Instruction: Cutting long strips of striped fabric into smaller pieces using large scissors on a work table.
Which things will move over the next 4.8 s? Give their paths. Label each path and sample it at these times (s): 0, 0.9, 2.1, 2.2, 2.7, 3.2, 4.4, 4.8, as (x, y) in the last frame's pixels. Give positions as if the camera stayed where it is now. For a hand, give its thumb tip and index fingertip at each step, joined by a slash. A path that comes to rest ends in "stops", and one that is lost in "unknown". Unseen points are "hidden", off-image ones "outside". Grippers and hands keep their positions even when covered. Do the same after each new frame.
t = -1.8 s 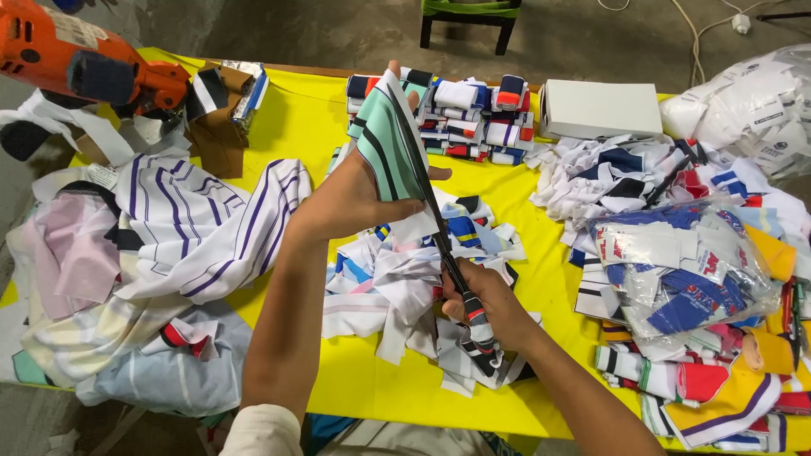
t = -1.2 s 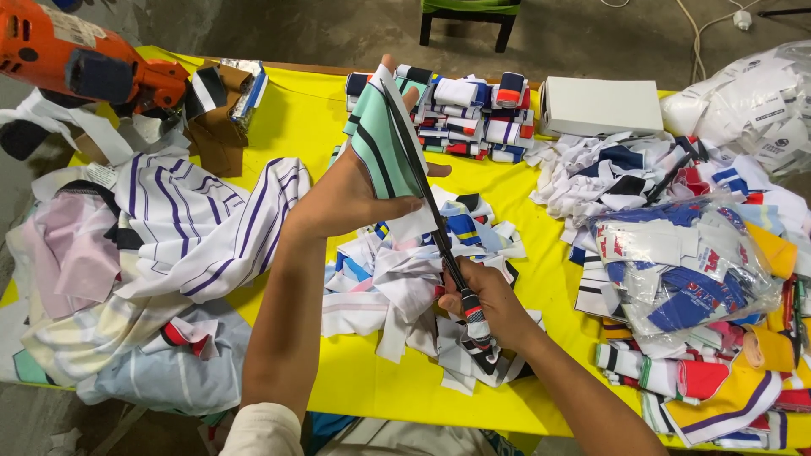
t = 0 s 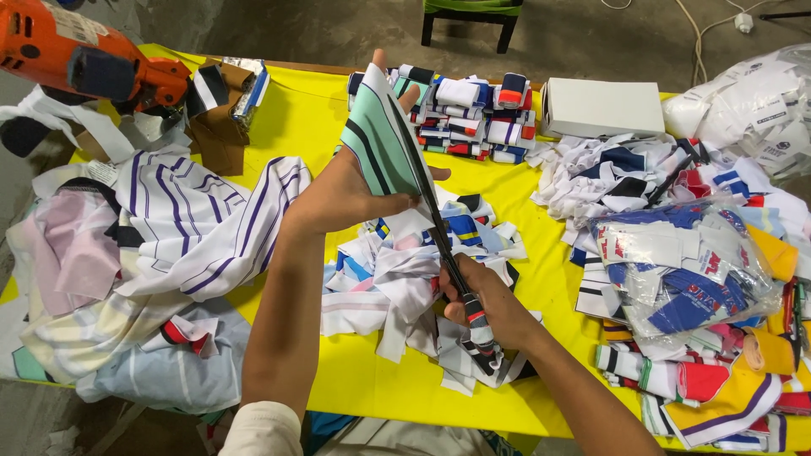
large black scissors with cloth-wrapped handle: (440, 236) (487, 168) (462, 222) (463, 226) (453, 237) (448, 240) (476, 230) (474, 230)
mint green fabric strip with black stripes: (383, 142) (392, 137) (389, 142) (384, 138) (355, 122) (364, 108) (427, 127) (424, 125)
left hand: (423, 204)/(372, 66) (400, 110)/(394, 146) (407, 148)/(397, 115) (394, 142)/(382, 116) (364, 112)/(348, 91) (380, 102)/(365, 80) (457, 145)/(414, 90) (449, 138)/(406, 88)
right hand: (439, 299)/(444, 291) (484, 219)/(462, 221) (462, 297)/(458, 280) (467, 310)/(458, 298) (468, 317)/(459, 298) (474, 312)/(456, 307) (474, 283)/(463, 284) (466, 280)/(468, 285)

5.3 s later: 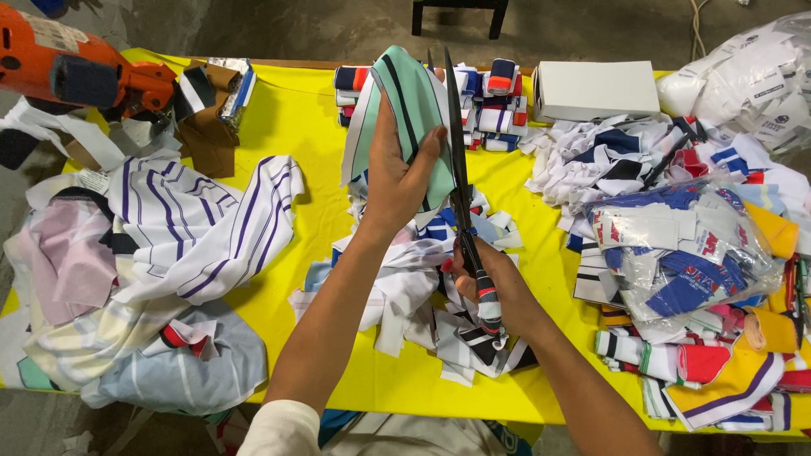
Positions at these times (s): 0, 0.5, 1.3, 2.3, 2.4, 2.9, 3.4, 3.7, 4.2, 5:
large black scissors with cloth-wrapped handle: (463, 220) (463, 220) (462, 216) (461, 217) (462, 215) (484, 241) (444, 275) (444, 275) (444, 275) (456, 264)
mint green fabric strip with black stripes: (409, 117) (409, 117) (404, 117) (400, 117) (399, 116) (338, 103) (402, 136) (437, 193) (439, 172) (375, 132)
left hand: (436, 131)/(391, 80) (433, 134)/(391, 85) (423, 122)/(386, 74) (417, 121)/(383, 73) (414, 121)/(383, 76) (343, 91)/(316, 50) (392, 146)/(383, 87) (434, 184)/(442, 130) (447, 159)/(448, 153) (371, 106)/(373, 97)
right hand: (455, 267)/(455, 271) (455, 266)/(458, 276) (449, 267)/(462, 275) (451, 266)/(460, 273) (452, 265)/(459, 273) (489, 309)/(503, 286) (475, 243)/(483, 204) (469, 163)/(466, 166) (461, 166)/(457, 163) (521, 311)/(509, 266)

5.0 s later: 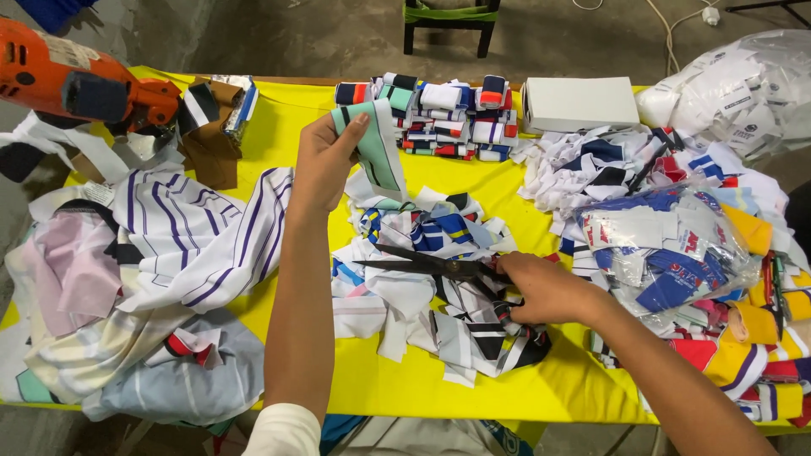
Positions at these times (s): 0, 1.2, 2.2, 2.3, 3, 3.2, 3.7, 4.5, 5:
large black scissors with cloth-wrapped handle: (451, 267) (468, 208) (443, 166) (443, 172) (449, 221) (444, 232) (451, 220) (465, 207) (464, 207)
mint green fabric strip with black stripes: (374, 142) (366, 149) (369, 106) (363, 111) (350, 101) (355, 101) (389, 106) (426, 122) (425, 120)
left hand: (370, 118)/(371, 110) (340, 104)/(352, 136) (366, 82)/(372, 74) (363, 86)/(358, 68) (363, 101)/(343, 68) (372, 105)/(349, 69) (410, 124)/(393, 83) (444, 158)/(425, 98) (443, 158)/(426, 102)
right hand: (515, 310)/(501, 268) (477, 272)/(460, 260) (451, 219)/(442, 204) (456, 197)/(445, 215) (463, 245)/(458, 263) (462, 250)/(451, 271) (464, 242)/(452, 256) (455, 263)/(458, 255) (456, 265)/(460, 259)

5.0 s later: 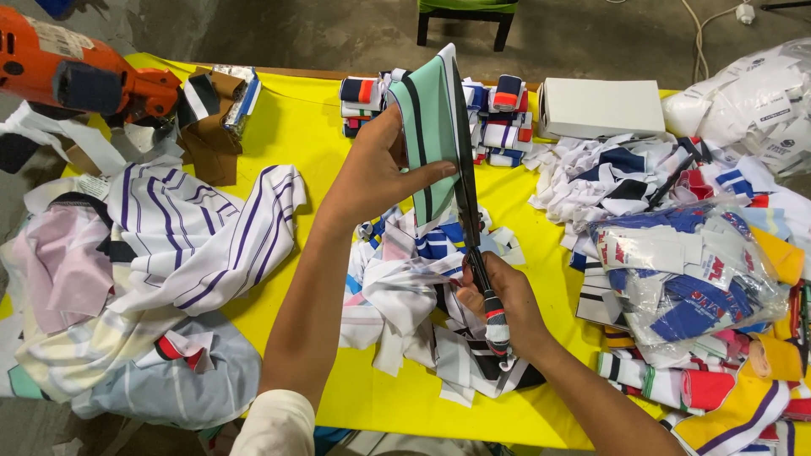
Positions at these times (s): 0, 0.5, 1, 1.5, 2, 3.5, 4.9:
large black scissors with cloth-wrapped handle: (469, 224) (467, 223) (465, 223) (464, 224) (464, 227) (432, 260) (436, 256)
mint green fabric strip with black stripes: (430, 130) (426, 129) (422, 127) (421, 128) (420, 133) (328, 128) (382, 151)
left hand: (448, 174)/(432, 111) (450, 169)/(432, 101) (440, 169)/(424, 104) (444, 169)/(422, 99) (433, 173)/(413, 107) (336, 82)/(344, 99) (382, 115)/(386, 122)
right hand: (457, 286)/(462, 279) (455, 282)/(464, 282) (453, 286)/(462, 286) (452, 285)/(461, 288) (453, 285)/(461, 290) (489, 307)/(476, 260) (501, 300)/(480, 257)

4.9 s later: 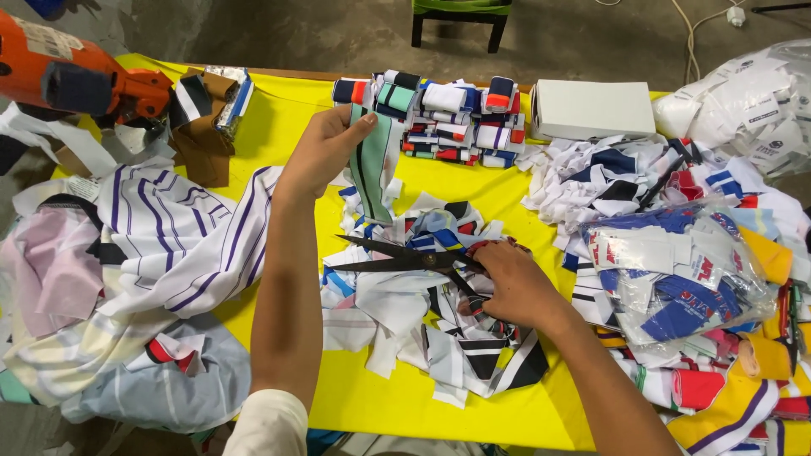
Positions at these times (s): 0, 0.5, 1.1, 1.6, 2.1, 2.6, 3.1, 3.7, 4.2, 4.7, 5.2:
large black scissors with cloth-wrapped handle: (428, 260) (430, 260) (454, 223) (449, 236) (433, 239) (431, 244) (450, 235) (458, 233) stops
mint green fabric strip with black stripes: (373, 155) (376, 167) (359, 157) (364, 143) (346, 134) (345, 129) (396, 146) (415, 154) stops
left hand: (373, 118)/(377, 126) (370, 127)/(375, 124) (349, 125)/(349, 117) (367, 134)/(349, 105) (342, 117)/(336, 96) (354, 124)/(341, 98) (423, 156)/(386, 102) (442, 186)/(406, 110) (442, 191)/(403, 109) (444, 197)/(410, 116) (443, 197)/(413, 122)
right hand: (493, 303)/(472, 260) (494, 301)/(473, 259) (465, 296)/(467, 274) (450, 312)/(445, 280) (446, 309)/(445, 293) (446, 310)/(446, 295) (450, 304)/(439, 288) (458, 324)/(452, 274) (455, 320)/(455, 282) (449, 307)/(453, 283) (446, 293)/(451, 284)

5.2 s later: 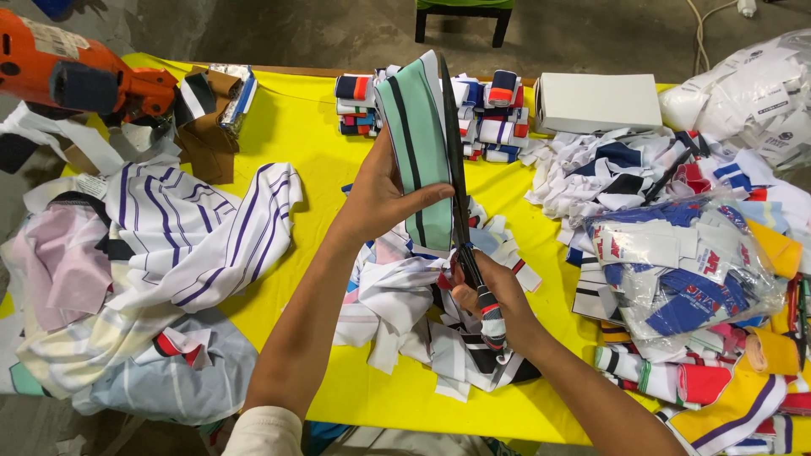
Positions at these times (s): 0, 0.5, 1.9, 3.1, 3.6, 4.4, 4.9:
large black scissors with cloth-wrapped handle: (460, 231) (458, 225) (486, 202) (461, 205) (450, 209) (458, 215) (447, 241)
mint green fabric strip with black stripes: (418, 148) (414, 147) (322, 154) (387, 166) (375, 191) (355, 141) (306, 124)
left hand: (446, 191)/(416, 116) (441, 184)/(408, 111) (306, 117)/(299, 102) (370, 130)/(362, 133) (361, 201)/(333, 163) (354, 134)/(328, 97) (323, 121)/(272, 66)
right hand: (449, 286)/(455, 278) (451, 280)/(454, 284) (479, 246)/(476, 251) (458, 265)/(459, 260) (452, 274)/(457, 264) (466, 281)/(461, 272) (485, 307)/(450, 286)

